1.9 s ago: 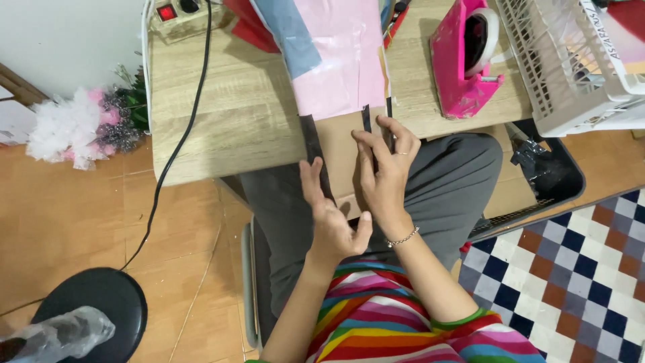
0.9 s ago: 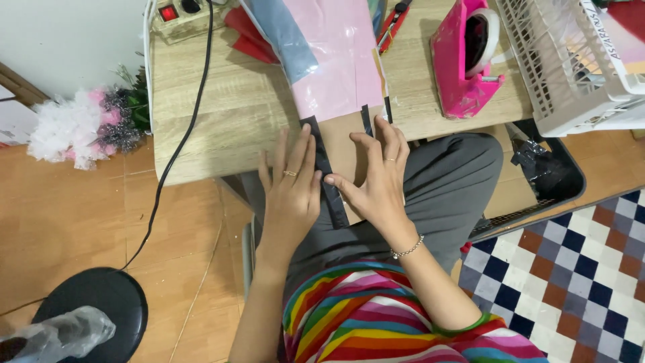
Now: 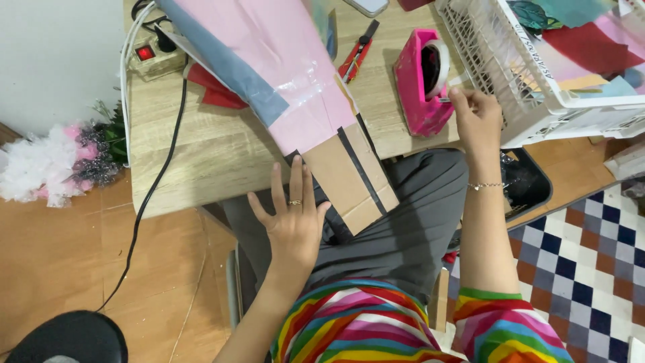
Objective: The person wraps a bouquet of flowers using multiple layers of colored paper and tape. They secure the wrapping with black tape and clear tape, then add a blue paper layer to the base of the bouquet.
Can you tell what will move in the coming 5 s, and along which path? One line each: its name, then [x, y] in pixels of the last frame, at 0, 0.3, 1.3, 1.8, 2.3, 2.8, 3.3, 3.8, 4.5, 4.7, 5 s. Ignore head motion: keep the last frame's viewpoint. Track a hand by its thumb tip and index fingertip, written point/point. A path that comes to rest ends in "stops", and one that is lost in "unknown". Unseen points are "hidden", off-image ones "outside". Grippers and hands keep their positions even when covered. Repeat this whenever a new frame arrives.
bouquet wrapped in pink paper with cardboard base: [287, 86] [282, 84] [281, 85] [281, 86] [281, 88] [280, 87] [287, 94] [287, 100] [292, 101] stops
strip of clear tape: hidden [443, 93] [438, 120] [445, 110] [451, 115] [429, 144] [330, 177] [331, 185] hidden hidden hidden
left hand: [330, 204]/[307, 168] [340, 199]/[310, 165] [343, 193]/[310, 164] [342, 195]/[311, 166] [341, 190]/[313, 167] [342, 189]/[315, 166] [348, 191]/[312, 164] [351, 200]/[312, 166] [333, 172]/[317, 173] [333, 174]/[317, 174] [324, 168]/[317, 167]
right hand: [452, 89]/[452, 95] [445, 86]/[447, 93] [437, 141]/[436, 139] [443, 116]/[448, 117] [449, 121]/[457, 121] [440, 145]/[449, 154] [339, 182]/[331, 170] [344, 191]/[340, 162] [352, 205]/[373, 206] [353, 204]/[376, 204] [332, 174]/[355, 176]

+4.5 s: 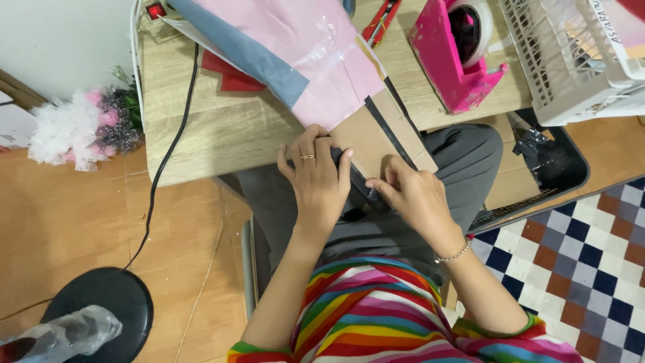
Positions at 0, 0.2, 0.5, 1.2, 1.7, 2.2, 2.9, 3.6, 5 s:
bouquet wrapped in pink paper with cardboard base: [310, 69] [312, 68] [312, 67] [324, 72] [346, 69] [358, 107] [360, 103] [357, 104] [368, 102]
translucent pale blue paper sheet: hidden hidden hidden hidden hidden hidden [624, 16] outside [375, 204]
left hand: [351, 150]/[334, 150] [352, 152]/[334, 151] [342, 145]/[335, 144] [337, 151]/[334, 135] [337, 168]/[318, 144] [340, 209]/[329, 180] [332, 209]/[322, 192] [363, 214]/[373, 198] [340, 225]/[336, 236]
right hand: [370, 185]/[393, 188] [371, 183]/[396, 185] [350, 152]/[375, 154] [348, 159]/[374, 164] [429, 176]/[441, 161] [412, 214]/[412, 177] [610, 35]/[628, 9] outside [410, 214]/[409, 218]

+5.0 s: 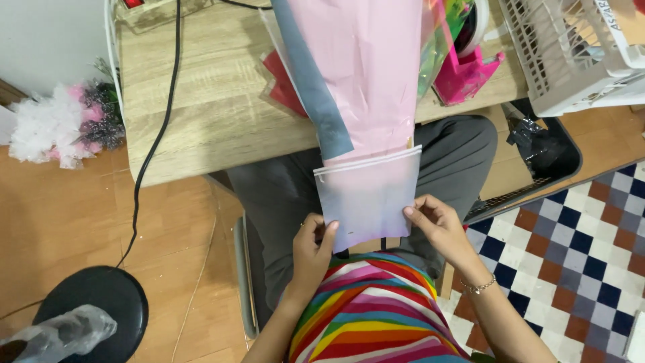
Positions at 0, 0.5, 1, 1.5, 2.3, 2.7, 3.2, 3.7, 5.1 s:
bouquet wrapped in pink paper with cardboard base: [361, 86] [361, 86] [359, 107] [336, 84] [316, 61] [314, 60] [314, 52] [318, 50] [318, 37]
translucent pale blue paper sheet: [369, 200] [387, 244] [378, 242] [362, 200] [345, 181] [337, 175] [324, 141] [323, 142] [319, 151]
left hand: [334, 222]/[329, 233] [329, 227]/[326, 232] [329, 227]/[325, 221] [300, 198]/[301, 183] [277, 174]/[284, 166] [270, 175]/[277, 179] [301, 149]/[310, 120] [374, 122]/[359, 83] [366, 139]/[367, 88]
right hand: [404, 209]/[404, 213] [408, 220]/[409, 221] [402, 222]/[404, 201] [401, 187]/[399, 155] [370, 166]/[368, 150] [374, 160]/[364, 144] [373, 159]/[368, 140] [373, 162]/[367, 142] [489, 43]/[501, 56]

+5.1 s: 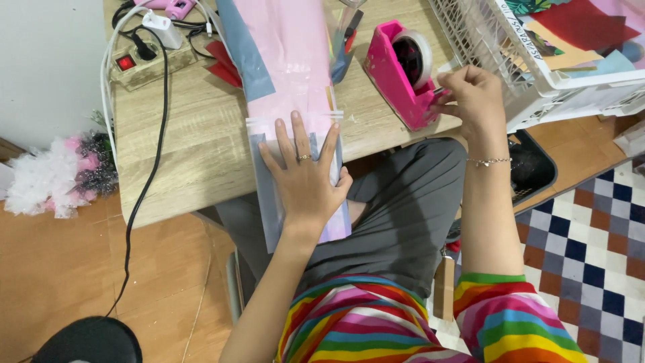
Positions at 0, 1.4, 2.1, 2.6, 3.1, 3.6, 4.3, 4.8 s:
bouquet wrapped in pink paper with cardboard base: [287, 86] [289, 89] [290, 91] [294, 94] [292, 100] [292, 105] stops
strip of clear tape: [436, 81] [436, 105] [354, 186] [349, 206] [354, 204] [348, 211] [346, 206] [346, 204]
right hand: [439, 78]/[449, 87] [443, 117]/[449, 123] [363, 189]/[356, 184] [356, 206]/[348, 205] [366, 202]/[357, 202] [359, 212]/[350, 211] [360, 206]/[348, 202] [357, 206]/[348, 198]

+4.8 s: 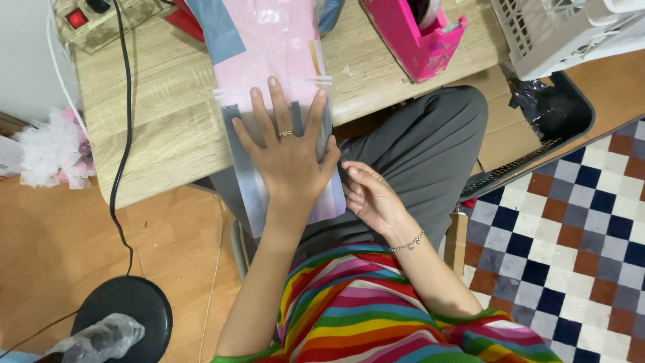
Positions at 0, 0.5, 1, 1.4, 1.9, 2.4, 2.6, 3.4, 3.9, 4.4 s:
bouquet wrapped in pink paper with cardboard base: [268, 63] [268, 67] [268, 70] [267, 68] [261, 55] [257, 40] [257, 36] [251, 39] [250, 44] [251, 51]
translucent pale blue paper sheet: [281, 154] [281, 154] [280, 155] [281, 156] [280, 157] [280, 157] [280, 156] [270, 157] stops
strip of clear tape: [342, 171] [337, 175] [335, 185] hidden hidden hidden hidden hidden hidden hidden
strip of clear tape: hidden hidden hidden hidden hidden hidden [442, 11] [451, 44] [453, 58] [420, 102]
left hand: [326, 138]/[327, 88] [324, 138]/[326, 89] [324, 135]/[324, 88] [324, 136]/[322, 88] [320, 122]/[319, 86] [322, 112]/[309, 87] [321, 112]/[310, 83] [311, 107]/[311, 82] stops
right hand: [354, 173]/[344, 164] [342, 178]/[337, 167] [335, 190]/[340, 181] [335, 157]/[338, 156] [344, 194]/[350, 184] [443, 11]/[451, 21] [441, 10]/[448, 19] [464, 67]/[472, 78] [455, 60]/[465, 68] [427, 95]/[441, 105]

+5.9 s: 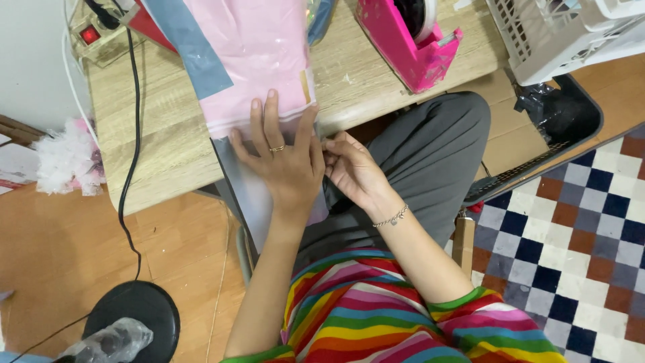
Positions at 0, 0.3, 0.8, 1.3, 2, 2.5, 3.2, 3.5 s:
bouquet wrapped in pink paper with cardboard base: [252, 76] [251, 73] [255, 75] [255, 75] [248, 77] [232, 71] [227, 67] [199, 68]
translucent pale blue paper sheet: [270, 176] [270, 174] [271, 174] [272, 174] [270, 178] [278, 175] [301, 168] [286, 161]
left hand: [305, 130]/[316, 104] [307, 129]/[317, 104] [310, 130]/[319, 105] [306, 130]/[317, 106] [311, 134]/[309, 102] [272, 159]/[263, 127] [268, 179]/[234, 150] [261, 184]/[227, 158]
right hand: [325, 145]/[335, 150] [327, 145]/[335, 151] [318, 129]/[321, 143] [318, 161]/[330, 179] [326, 164]/[329, 149] [316, 175]/[324, 149] [318, 194]/[343, 122] [291, 234]/[314, 135]

